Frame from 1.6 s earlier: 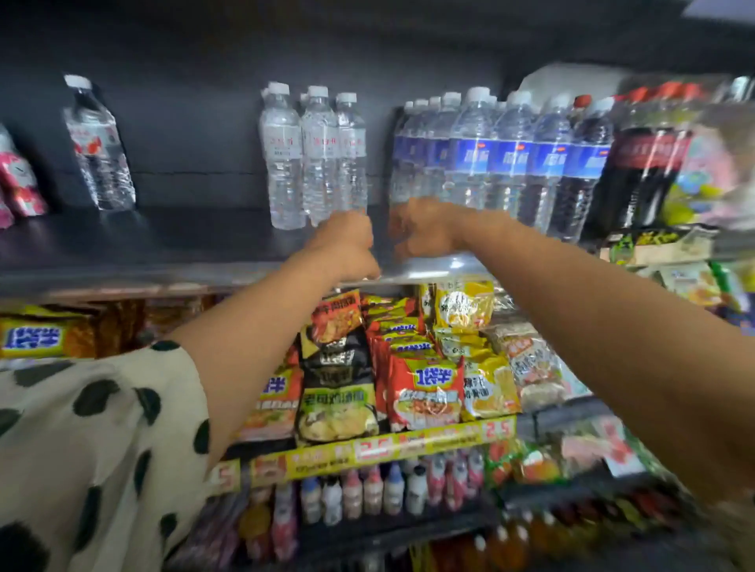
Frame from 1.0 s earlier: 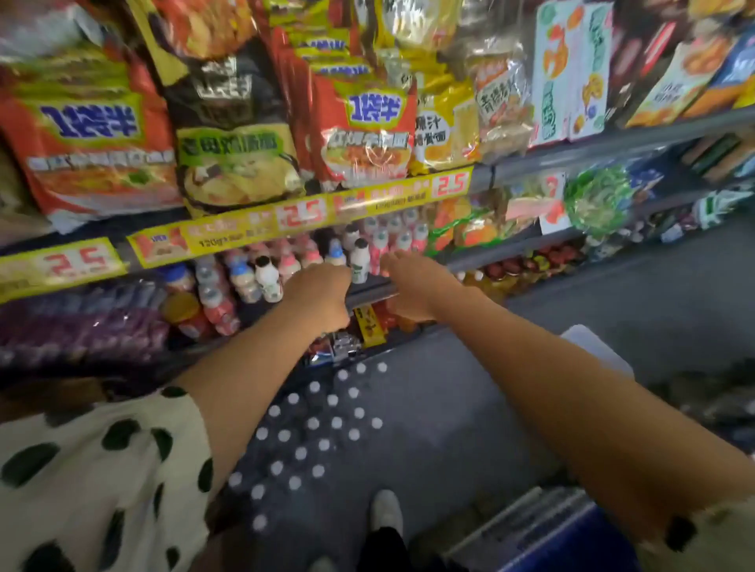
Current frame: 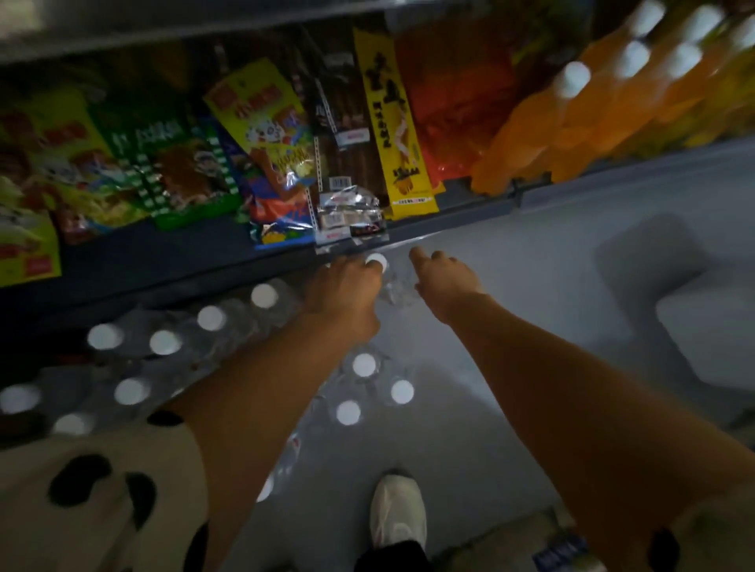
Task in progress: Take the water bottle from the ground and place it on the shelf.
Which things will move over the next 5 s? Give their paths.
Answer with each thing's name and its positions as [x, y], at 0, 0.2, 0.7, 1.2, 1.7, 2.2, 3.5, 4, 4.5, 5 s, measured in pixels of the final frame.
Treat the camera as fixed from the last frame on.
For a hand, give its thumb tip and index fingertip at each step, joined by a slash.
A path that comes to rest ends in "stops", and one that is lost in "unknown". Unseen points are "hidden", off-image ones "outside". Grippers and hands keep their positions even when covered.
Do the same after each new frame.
clear water bottle with white label: [401, 285] [438, 280] hidden hidden hidden hidden hidden hidden hidden hidden
left hand: [367, 309]/[372, 276] [378, 310]/[384, 260] unknown
right hand: [425, 280]/[417, 248] [452, 262]/[442, 220] unknown

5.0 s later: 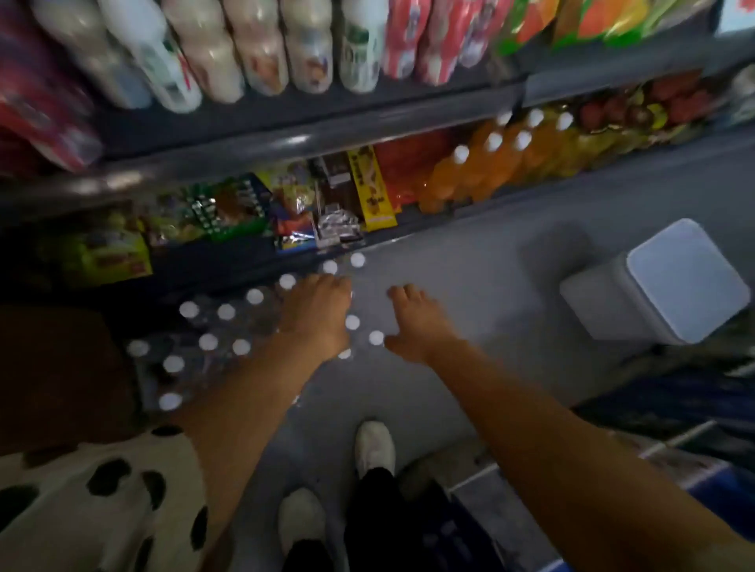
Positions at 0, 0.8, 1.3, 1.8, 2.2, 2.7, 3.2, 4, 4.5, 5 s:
left hand: [345, 332]/[345, 292] [344, 347]/[347, 319] unknown
right hand: [385, 335]/[392, 291] [389, 331]/[383, 311] unknown

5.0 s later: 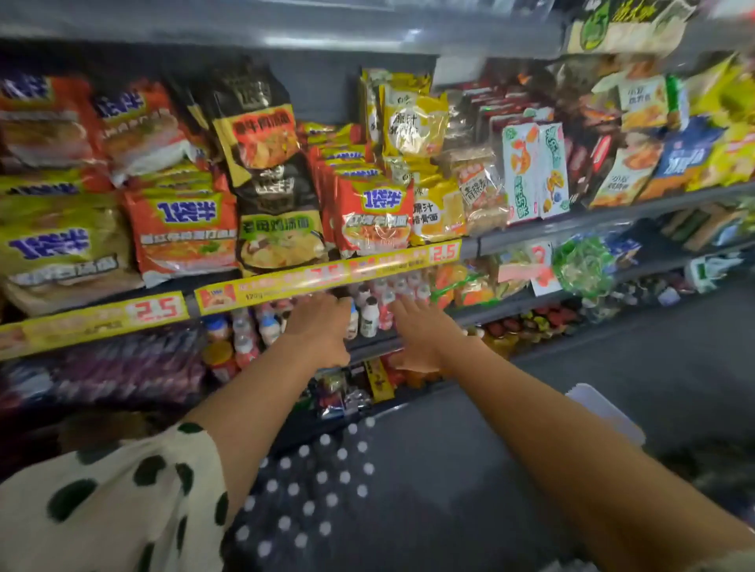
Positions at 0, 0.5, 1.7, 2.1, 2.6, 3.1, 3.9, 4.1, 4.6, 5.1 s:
clear water bottle with white label: [368, 428] [368, 428] [383, 401] [386, 343] [284, 216] outside outside outside outside outside
left hand: [344, 352]/[342, 303] [364, 440]/[361, 413] [371, 433]/[368, 401] [389, 385]/[383, 325] [323, 285]/[317, 231] outside outside outside outside outside
right hand: [387, 358]/[392, 303] [386, 448]/[387, 415] [392, 399]/[385, 387] [391, 319]/[381, 299] [290, 87]/[257, 44] outside outside outside outside outside

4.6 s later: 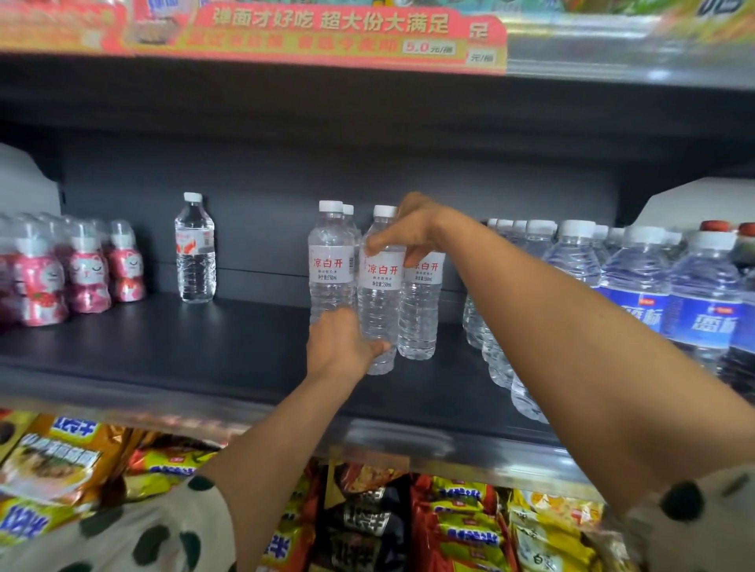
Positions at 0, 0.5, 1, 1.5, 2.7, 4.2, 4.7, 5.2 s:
clear water bottle with white label: hidden hidden hidden outside outside hidden [341, 416] [452, 305]
left hand: [392, 342]/[362, 338] [386, 345]/[358, 340] [361, 496]/[343, 438] outside outside outside [441, 416]/[419, 393] [439, 360]/[423, 344]
right hand: [365, 255]/[385, 239] [360, 250]/[390, 233] [393, 477]/[427, 403] outside outside outside [421, 258]/[447, 265] [436, 267]/[449, 261]

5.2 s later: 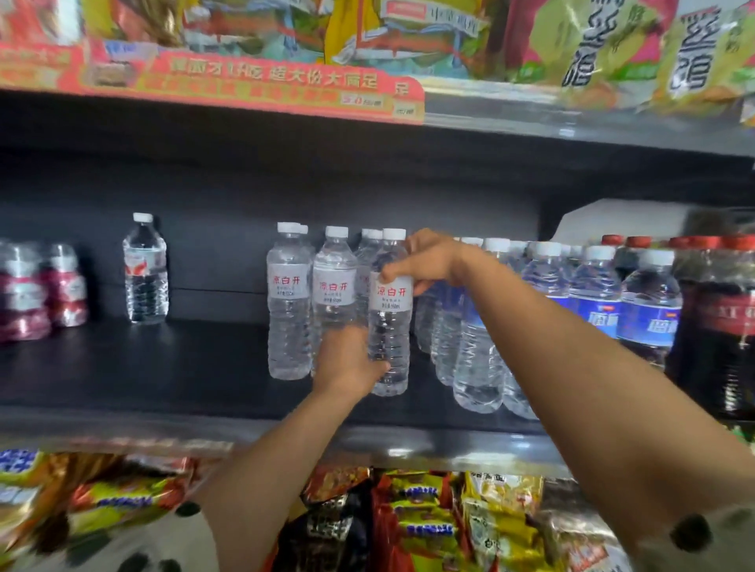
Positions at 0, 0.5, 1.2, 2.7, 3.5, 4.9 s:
clear water bottle with white label: [390, 313] [381, 308] [376, 307] hidden hidden [209, 340]
left hand: [389, 364]/[374, 351] [374, 348]/[363, 340] [366, 353]/[359, 345] outside outside outside
right hand: [383, 280]/[394, 275] [365, 276]/[381, 258] [364, 277]/[382, 262] outside outside [157, 513]/[229, 439]

